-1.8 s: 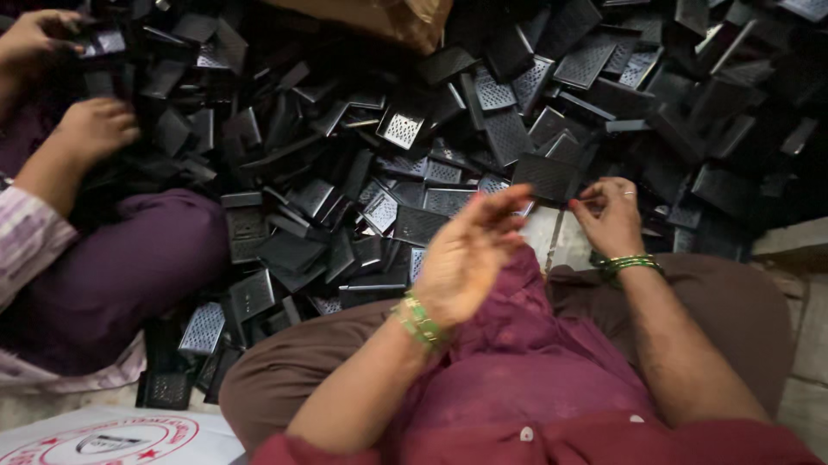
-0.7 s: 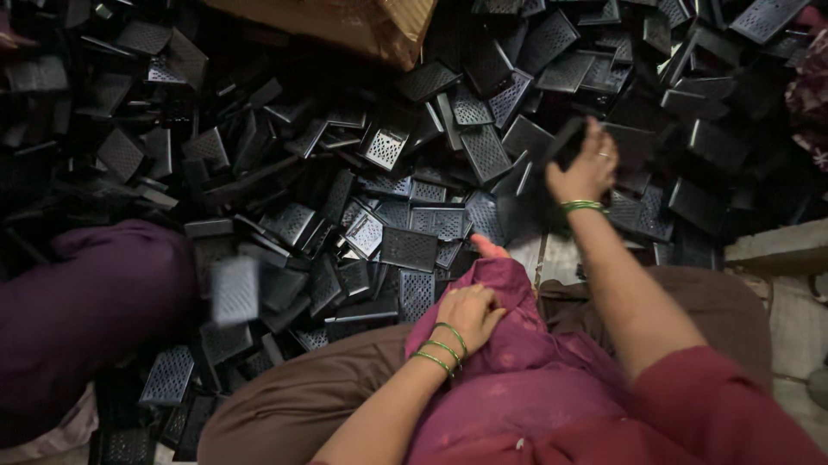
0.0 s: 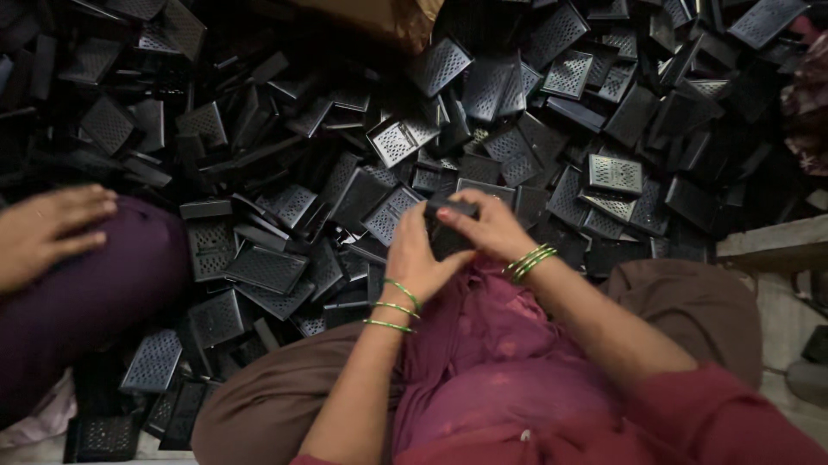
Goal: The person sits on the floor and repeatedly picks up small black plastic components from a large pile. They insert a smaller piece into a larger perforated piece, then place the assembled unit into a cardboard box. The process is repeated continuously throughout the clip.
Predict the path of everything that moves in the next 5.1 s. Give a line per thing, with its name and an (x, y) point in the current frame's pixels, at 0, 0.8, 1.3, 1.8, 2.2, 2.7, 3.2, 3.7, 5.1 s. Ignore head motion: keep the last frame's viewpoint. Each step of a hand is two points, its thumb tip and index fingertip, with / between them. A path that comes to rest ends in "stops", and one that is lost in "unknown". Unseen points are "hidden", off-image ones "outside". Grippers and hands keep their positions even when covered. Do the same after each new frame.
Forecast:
black perforated plastic case: (449, 227) (389, 226) (413, 220) (418, 239) (421, 235) (426, 234) (437, 221) (467, 247) (491, 327)
left hand: (466, 255)/(422, 203) (384, 198)/(390, 192) (420, 208)/(411, 184) (411, 215)/(416, 194) (402, 222)/(415, 190) (408, 228)/(419, 192) (420, 223)/(421, 204) (466, 264)/(450, 257) (460, 248)/(444, 203)
right hand: (444, 216)/(447, 211) (487, 159)/(496, 149) (430, 227)/(438, 216) (438, 251)/(444, 228) (432, 254)/(437, 212) (427, 265)/(428, 202) (431, 255)/(444, 199) (478, 208)/(485, 222) (460, 210)/(460, 176)

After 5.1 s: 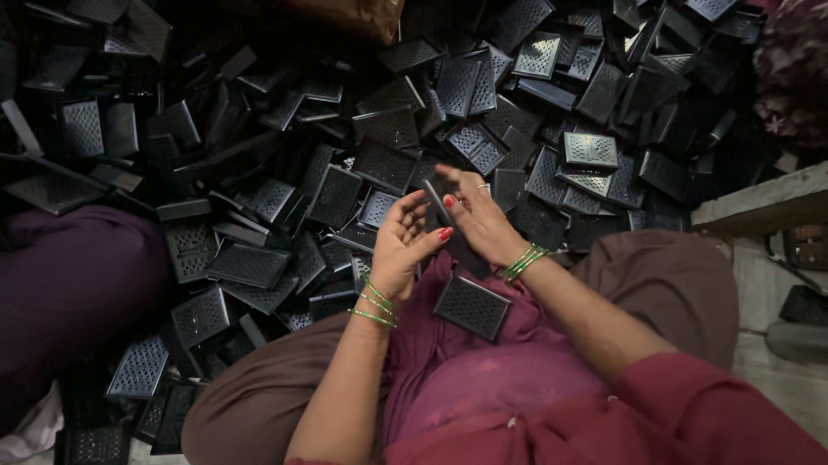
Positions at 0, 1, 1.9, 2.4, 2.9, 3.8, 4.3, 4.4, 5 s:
black perforated plastic case: (439, 207) (440, 215) (479, 230) (464, 297) (452, 327) stops
black perforated plastic case: hidden hidden hidden hidden hidden (487, 129) (460, 238) (460, 237) (424, 220)
left hand: (444, 235)/(426, 192) (429, 225)/(401, 182) (477, 247)/(462, 225) (380, 194)/(360, 189) (363, 208)/(325, 175) (357, 194)/(307, 165) (390, 178)/(390, 168) (380, 180)/(381, 177) (378, 221)/(367, 229)
right hand: (442, 198)/(440, 164) (447, 230)/(441, 195) (493, 177)/(491, 186) (445, 261)/(450, 262) (477, 150)/(496, 120) (496, 128)/(494, 125) (466, 251)/(457, 212) (463, 263)/(455, 216) (451, 240)/(446, 193)

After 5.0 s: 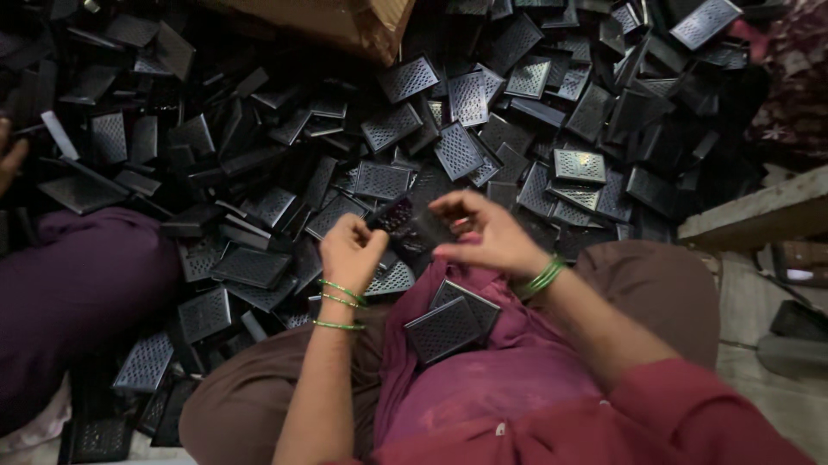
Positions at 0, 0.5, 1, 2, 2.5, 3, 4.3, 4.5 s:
black perforated plastic case: (422, 230) (420, 241) (438, 251) (424, 240) (443, 234) (415, 235) (412, 342) (412, 342)
black perforated case half: hidden hidden hidden hidden hidden hidden (473, 224) (460, 253)
left hand: (379, 231)/(368, 238) (392, 230)/(383, 229) (425, 250)/(425, 218) (417, 261)/(408, 208) (435, 235)/(430, 223) (395, 216)/(398, 230) (302, 239)/(289, 197) (291, 242)/(280, 192)
right hand: (446, 249)/(443, 204) (439, 232)/(447, 191) (436, 245)/(437, 202) (438, 273)/(428, 215) (458, 214)/(466, 218) (430, 247)/(431, 228) (494, 236)/(488, 217) (470, 280)/(471, 248)

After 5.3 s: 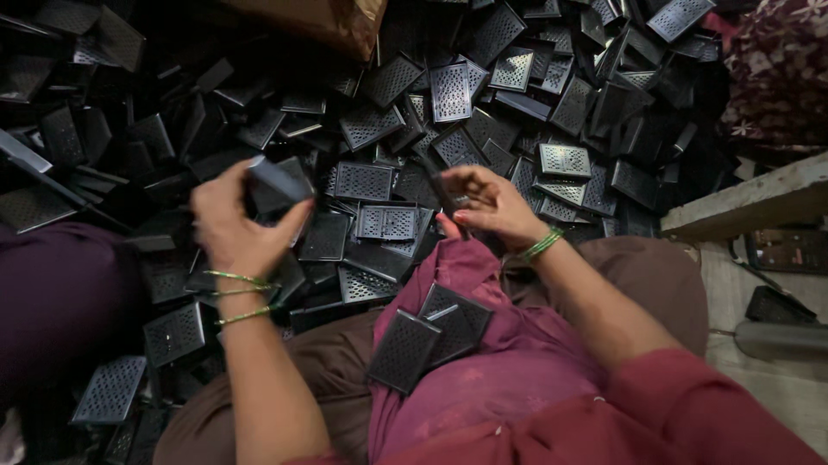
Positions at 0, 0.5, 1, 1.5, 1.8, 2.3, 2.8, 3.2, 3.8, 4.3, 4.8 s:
black perforated case half: (440, 187) (404, 217) (405, 216) (407, 214) (401, 210) (406, 205) (412, 188) (433, 223) (476, 335) hidden hidden
black plastic case half: (277, 185) (372, 197) (371, 199) (378, 197) (387, 205) (396, 205) (403, 186) (430, 220) (476, 335) hidden hidden
black perforated case half: hidden hidden hidden hidden hidden hidden hidden hidden (289, 191) (302, 192) (306, 198)
left hand: (303, 211)/(258, 169) (381, 223)/(368, 179) (370, 217)/(368, 179) (384, 221)/(374, 177) (394, 233)/(379, 179) (404, 238)/(386, 180) (411, 215)/(393, 179) (426, 218)/(420, 212) (291, 214)/(261, 174) (313, 220)/(270, 178) (320, 225)/(281, 189)
right hand: (459, 218)/(444, 176) (417, 242)/(402, 188) (418, 236)/(406, 188) (418, 245)/(407, 188) (407, 262)/(404, 193) (402, 267)/(405, 195) (413, 232)/(429, 174) (448, 181)/(459, 198) (441, 302)/(446, 305) (365, 204)/(355, 165) (374, 197)/(375, 170)

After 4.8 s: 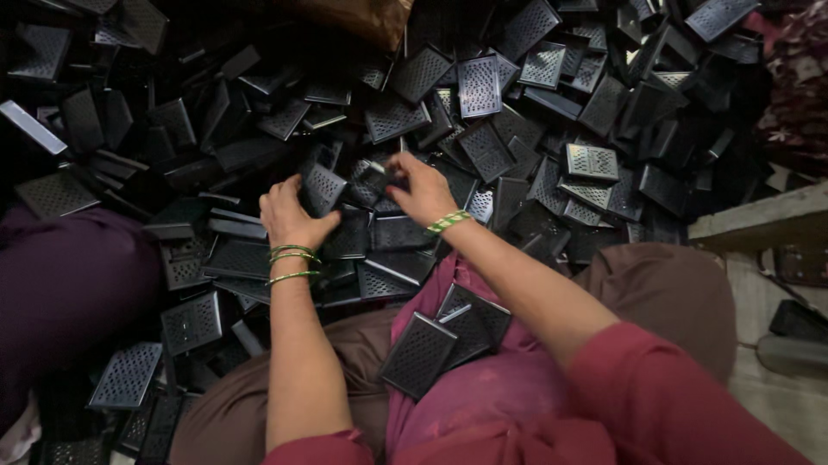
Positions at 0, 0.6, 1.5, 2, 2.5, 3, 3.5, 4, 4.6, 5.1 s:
black perforated case half: (321, 189) (392, 186) (389, 178) (392, 176) (417, 190) (433, 213) (524, 311) hidden hidden hidden
black perforated case half: (370, 182) (404, 183) (408, 179) (408, 181) (420, 191) (433, 213) (524, 311) hidden hidden hidden
black perforated case half: hidden hidden hidden hidden hidden hidden (333, 184) (345, 197) (344, 203) (337, 187)
left hand: (334, 216)/(297, 178) (407, 205)/(395, 178) (413, 214)/(393, 172) (410, 216)/(397, 174) (407, 191)/(398, 184) (380, 187)/(380, 197) (332, 205)/(317, 182) (322, 178)/(343, 181) (305, 177)/(351, 172) (370, 185)/(313, 164)
right hand: (390, 190)/(392, 162) (408, 171)/(406, 141) (403, 187)/(403, 153) (402, 194)/(403, 156) (433, 158)/(437, 167) (436, 176)/(446, 189) (464, 160)/(478, 146) (461, 169)/(477, 141) (400, 179)/(395, 144) (403, 146)/(394, 110)

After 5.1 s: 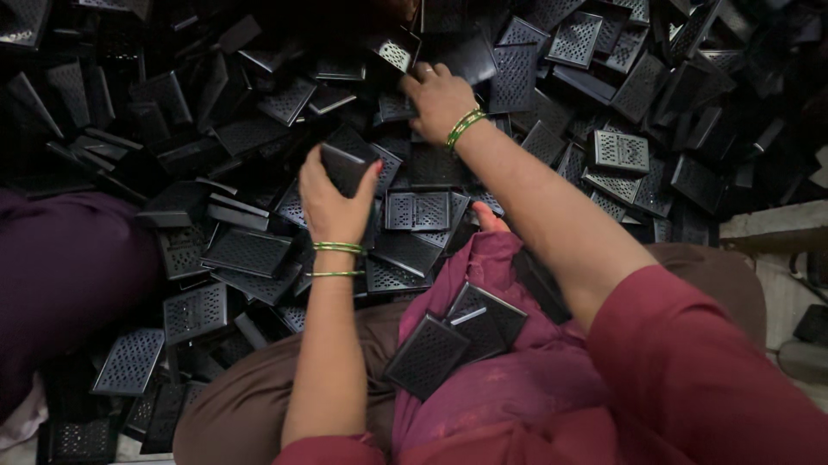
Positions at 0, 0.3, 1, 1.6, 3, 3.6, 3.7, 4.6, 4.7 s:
black perforated case half: (344, 171) (321, 207) stops
black perforated plastic case: hidden (413, 99) (420, 171) (421, 170) (435, 179) (414, 178) stops
left hand: (378, 167)/(319, 143) (405, 212)/(386, 159) (417, 204)/(384, 133) (411, 202)/(380, 128) (405, 168)/(430, 155) (381, 161)/(411, 139) (386, 161)/(409, 138) (382, 165)/(402, 140) (382, 165)/(401, 141)
right hand: (414, 123)/(406, 83) (422, 129)/(432, 77) (444, 210)/(442, 149) (427, 215)/(433, 144) (420, 175)/(448, 126) (416, 196)/(426, 146) (415, 196)/(427, 145) (417, 194)/(423, 155) (418, 194)/(422, 157)

